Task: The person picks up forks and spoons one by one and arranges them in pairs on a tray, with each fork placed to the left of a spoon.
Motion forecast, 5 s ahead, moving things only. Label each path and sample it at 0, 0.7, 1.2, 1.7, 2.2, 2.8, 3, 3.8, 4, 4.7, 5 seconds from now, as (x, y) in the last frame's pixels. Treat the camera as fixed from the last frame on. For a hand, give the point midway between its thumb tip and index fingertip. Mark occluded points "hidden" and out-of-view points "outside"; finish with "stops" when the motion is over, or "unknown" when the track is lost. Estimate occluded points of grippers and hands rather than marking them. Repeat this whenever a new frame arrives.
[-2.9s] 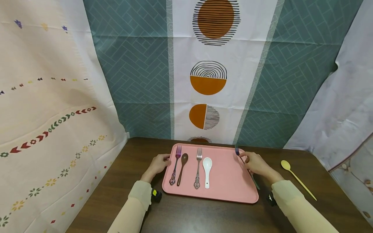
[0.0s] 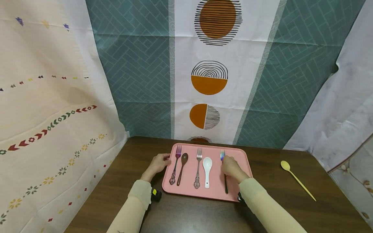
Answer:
right hand: (223, 167) (223, 167) (223, 165) (226, 161) (233, 159) (243, 158) (245, 157) (257, 158) (260, 159) (270, 160) (276, 161)

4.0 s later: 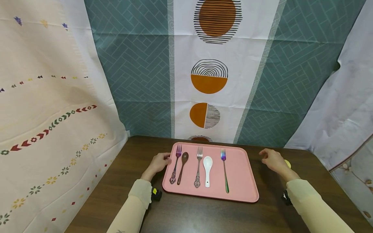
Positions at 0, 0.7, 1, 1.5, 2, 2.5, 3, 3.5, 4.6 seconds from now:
long yellow spoon: (298, 178) (298, 178) (298, 178) (298, 178) (298, 178) (298, 179) (297, 179) (295, 179) (275, 173)
right hand: (261, 158) (271, 159) (276, 160) (285, 163) (290, 168) (291, 171) (290, 172) (288, 170) (270, 165)

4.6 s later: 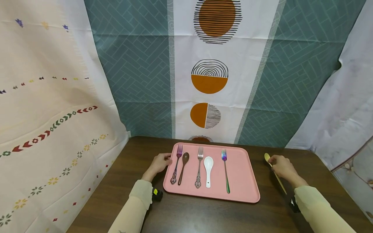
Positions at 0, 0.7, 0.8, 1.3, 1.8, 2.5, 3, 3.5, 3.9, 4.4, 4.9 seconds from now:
long yellow spoon: (276, 173) (267, 171) (265, 171) (258, 170) (253, 169) (244, 171) (240, 171) (236, 172) stops
right hand: (271, 165) (262, 164) (261, 164) (253, 163) (248, 162) (239, 163) (235, 164) (233, 166) stops

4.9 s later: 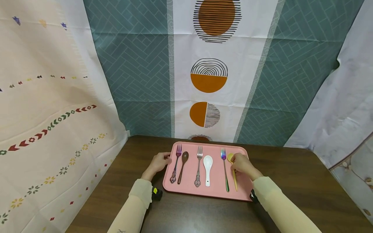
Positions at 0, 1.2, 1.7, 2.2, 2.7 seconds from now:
left hand: (169, 157) (169, 155) (184, 143) (200, 137) unknown
right hand: (230, 166) (231, 162) (225, 150) (216, 141) unknown

